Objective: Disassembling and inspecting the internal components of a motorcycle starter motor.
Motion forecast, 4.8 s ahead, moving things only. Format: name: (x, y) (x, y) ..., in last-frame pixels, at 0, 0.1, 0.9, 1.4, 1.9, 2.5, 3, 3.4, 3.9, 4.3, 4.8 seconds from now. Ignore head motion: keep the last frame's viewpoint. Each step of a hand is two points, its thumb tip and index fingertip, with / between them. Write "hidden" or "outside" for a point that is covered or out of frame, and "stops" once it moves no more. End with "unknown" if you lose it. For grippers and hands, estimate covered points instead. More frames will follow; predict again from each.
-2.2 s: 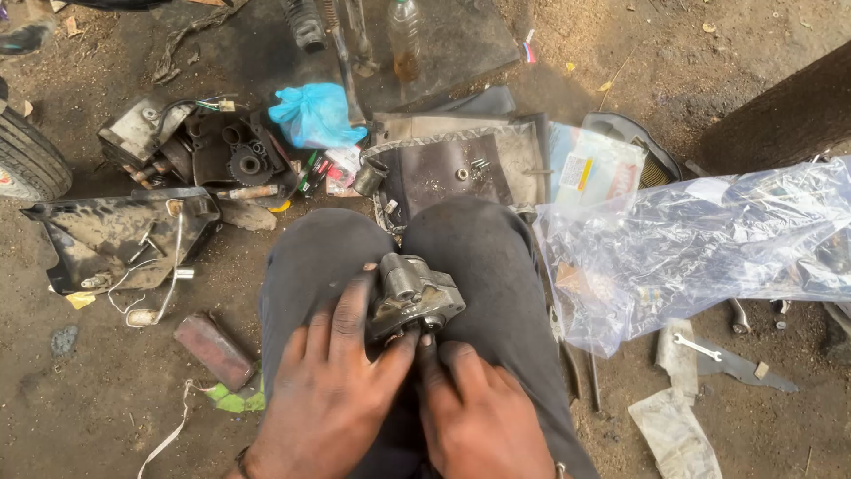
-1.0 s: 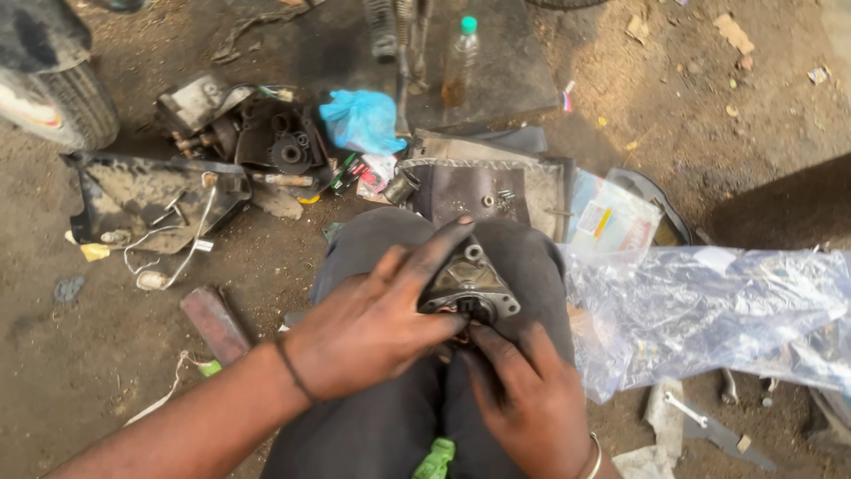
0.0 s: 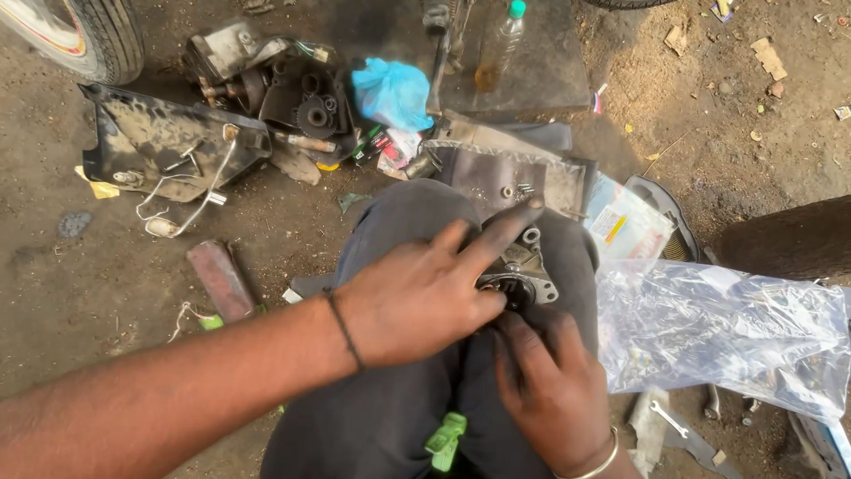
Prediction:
left hand: (471, 315)/(458, 307) (469, 311)/(478, 300) (471, 324)/(486, 311) (468, 321)/(487, 305) (464, 318)/(483, 308) (464, 328)/(497, 294) (465, 318)/(492, 294) (457, 321)/(467, 314) (464, 330)/(494, 306) (467, 327)/(503, 299) (473, 330)/(501, 290)

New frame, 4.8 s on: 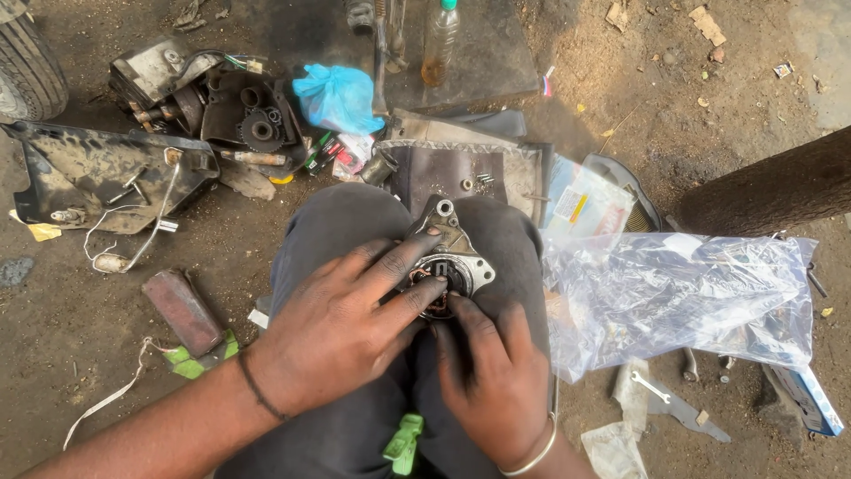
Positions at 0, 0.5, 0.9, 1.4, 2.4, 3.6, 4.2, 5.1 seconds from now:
metal starter motor end housing: (447, 258) (445, 262) (447, 270) (445, 270) (445, 269) (450, 271) (444, 271) (445, 279)
left hand: (413, 326)/(435, 283) (417, 345)/(437, 289) (415, 349)/(435, 302) (421, 348)/(426, 312) (420, 343)/(436, 294) (437, 338)/(444, 295) (440, 345)/(440, 299) (434, 349)/(445, 309)
right hand: (441, 331)/(455, 296) (448, 321)/(455, 300) (455, 322)/(466, 316) (464, 312)/(473, 310) (467, 331)/(467, 308) (457, 347)/(465, 308) (459, 342)/(461, 318) (453, 356)/(459, 332)

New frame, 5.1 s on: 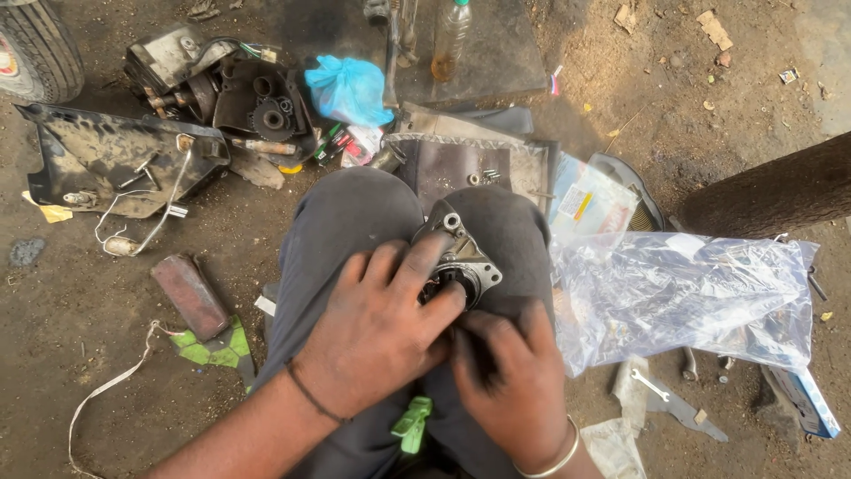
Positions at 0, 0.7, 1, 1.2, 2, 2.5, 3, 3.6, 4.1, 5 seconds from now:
right hand: (461, 340)/(468, 316) (450, 341)/(467, 298) (460, 337)/(463, 300) (459, 333)/(463, 300) (459, 333)/(461, 302) (461, 327)/(465, 299) (458, 328)/(460, 296) (470, 328)/(465, 305) (468, 329)/(457, 306) (468, 330)/(463, 316)

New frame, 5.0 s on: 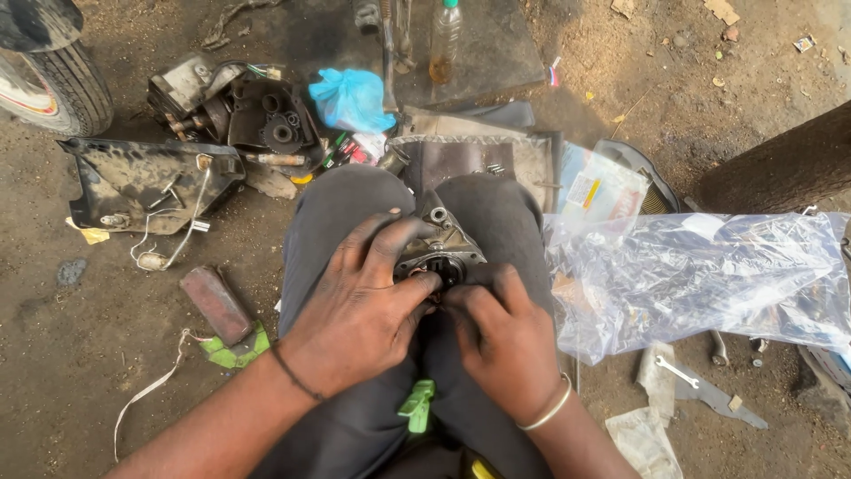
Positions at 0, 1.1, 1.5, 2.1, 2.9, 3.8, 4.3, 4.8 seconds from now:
green plastic clothespin: (416, 406) (416, 406) (416, 406) (416, 406) (418, 412) (494, 321) (462, 316) (460, 322)
left hand: (422, 311)/(432, 282) (413, 291)/(425, 269) (410, 291)/(421, 274) (421, 302)/(435, 271) (419, 303)/(428, 272) (424, 319)/(428, 281) (412, 299)/(430, 275) (413, 303)/(431, 276)
right hand: (457, 314)/(451, 299) (468, 323)/(452, 289) (541, 379)/(527, 349) (514, 380)/(543, 336) (421, 441)/(408, 407) (513, 346)/(508, 295) (493, 344)/(472, 306) (464, 346)/(459, 305)

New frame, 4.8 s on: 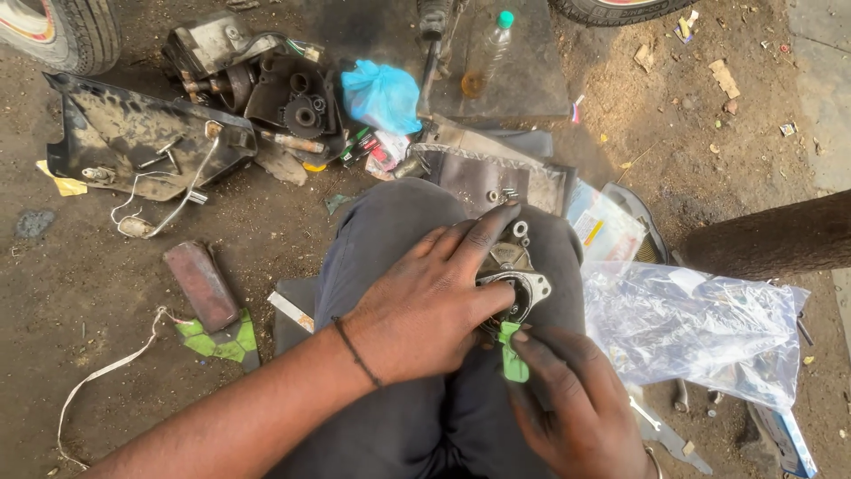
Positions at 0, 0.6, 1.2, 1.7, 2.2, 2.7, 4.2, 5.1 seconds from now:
metal starter motor end housing: (511, 282) (511, 278) (519, 273) (521, 286) (504, 294) (494, 288) (503, 288) (506, 288)
green plastic clothespin: (513, 351) (519, 345) (559, 321) (581, 281) (537, 264) (536, 289) (557, 307) (561, 309)
left hand: (468, 326)/(494, 302) (479, 347)/(539, 253) (508, 325)/(515, 210) (519, 363)/(477, 246) (506, 345)/(465, 245) (507, 325)/(456, 261) (491, 328)/(473, 281) (491, 330)/(474, 284)
right hand: (512, 375)/(522, 335) (564, 413)/(575, 370) (602, 382)/(597, 366) (626, 300)/(601, 295) (608, 283)/(588, 270) (556, 379)/(569, 350) (525, 324)/(543, 296) (525, 317)/(534, 297)

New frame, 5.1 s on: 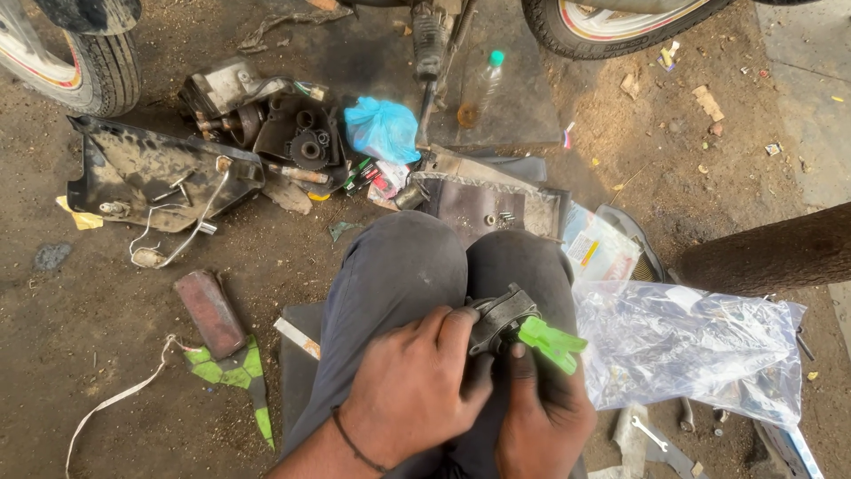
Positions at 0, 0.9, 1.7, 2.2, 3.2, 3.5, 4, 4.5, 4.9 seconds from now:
metal starter motor end housing: (500, 322) (498, 319) (502, 315) (499, 313) (506, 305) (504, 301) (507, 302) (515, 301) (504, 293)
green plastic clothespin: (552, 343) (548, 339) (545, 323) (543, 324) (560, 318) (555, 311) (557, 313) (556, 303) (548, 302)
left hand: (485, 363)/(468, 319) (483, 358)/(467, 311) (492, 344)/(475, 294) (490, 348)/(469, 299) (492, 339)/(481, 276) (494, 337)/(480, 273) (494, 339)/(485, 273) (490, 339)/(501, 286) (480, 338)/(516, 299)
right hand: (519, 350)/(527, 330) (509, 353)/(520, 340) (512, 370)/(525, 334) (507, 361)/(517, 328) (503, 366)/(522, 319) (503, 361)/(526, 322) (499, 364)/(526, 305) (502, 354)/(528, 312) (500, 355)/(527, 314)

